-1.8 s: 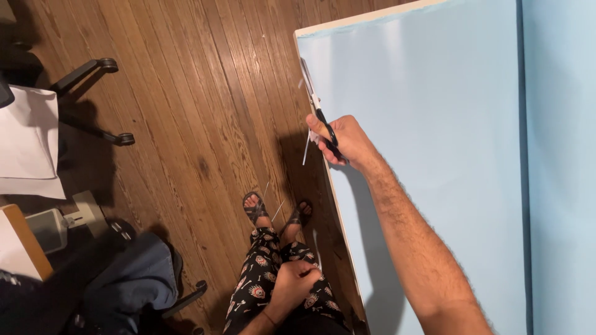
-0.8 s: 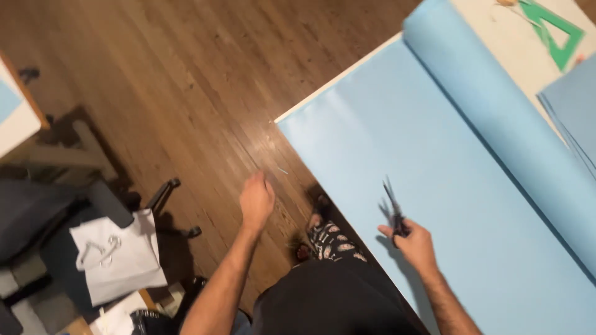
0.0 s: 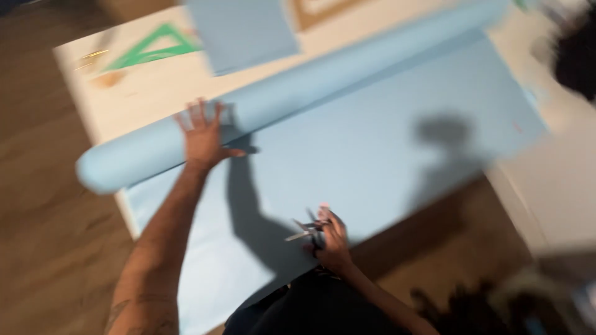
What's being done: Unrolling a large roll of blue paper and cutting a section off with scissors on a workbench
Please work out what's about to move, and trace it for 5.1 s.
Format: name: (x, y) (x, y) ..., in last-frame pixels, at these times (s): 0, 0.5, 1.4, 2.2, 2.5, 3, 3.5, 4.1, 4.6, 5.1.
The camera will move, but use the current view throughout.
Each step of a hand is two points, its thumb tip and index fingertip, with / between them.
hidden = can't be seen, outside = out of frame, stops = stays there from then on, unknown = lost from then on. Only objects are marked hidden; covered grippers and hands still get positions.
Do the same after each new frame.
black-handled scissors: (312, 234) (302, 237) (490, 295) (580, 145) (556, 113) (512, 71) (498, 67) (538, 81) outside (584, 120)
left hand: (241, 157)/(220, 103) (231, 127)/(235, 104) (424, 217)/(430, 185) (495, 174)/(504, 146) (523, 156)/(532, 141) (559, 127)/(527, 122) (557, 119)/(527, 119) (556, 144)/(550, 150) (562, 133)/(556, 135) (561, 133)/(557, 134)
right hand: (303, 249)/(317, 223) (299, 242)/(315, 231) (474, 287)/(488, 281) (560, 145)/(571, 146) (546, 118)/(557, 119) (511, 83)/(516, 62) (495, 77)/(500, 56) (543, 96)/(539, 93) outside outside

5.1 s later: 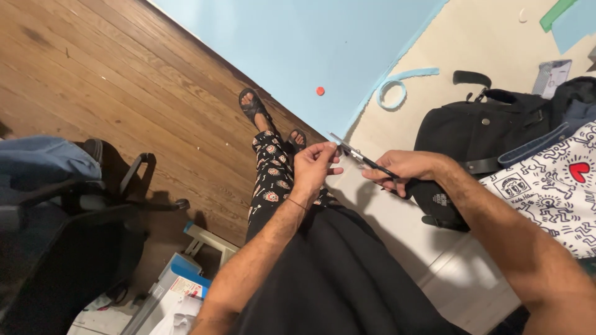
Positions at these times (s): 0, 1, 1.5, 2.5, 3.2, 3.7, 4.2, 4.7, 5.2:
black-handled scissors: (359, 156) (352, 159) (343, 153) (321, 134) (305, 121) (294, 112) (294, 108) (307, 121) (286, 107)
thin blue paper sliver: hidden (337, 150) (334, 149) (325, 147) hidden hidden (284, 146) (272, 106) (265, 108)
left hand: (335, 146)/(335, 146) (335, 149)/(336, 149) (333, 151)/(334, 152) (332, 154)/(332, 157) (330, 159)/(331, 162) (333, 162)/(334, 164) (264, 161)/(257, 162) (262, 104)/(260, 98) (249, 113)/(246, 108)
right hand: (361, 175)/(380, 186) (352, 179)/(373, 183) (340, 173)/(362, 180) (326, 162)/(342, 165) (305, 144)/(329, 151) (293, 132)/(316, 142) (294, 128)/(318, 138) (306, 139)/(328, 156) (288, 125)/(312, 141)

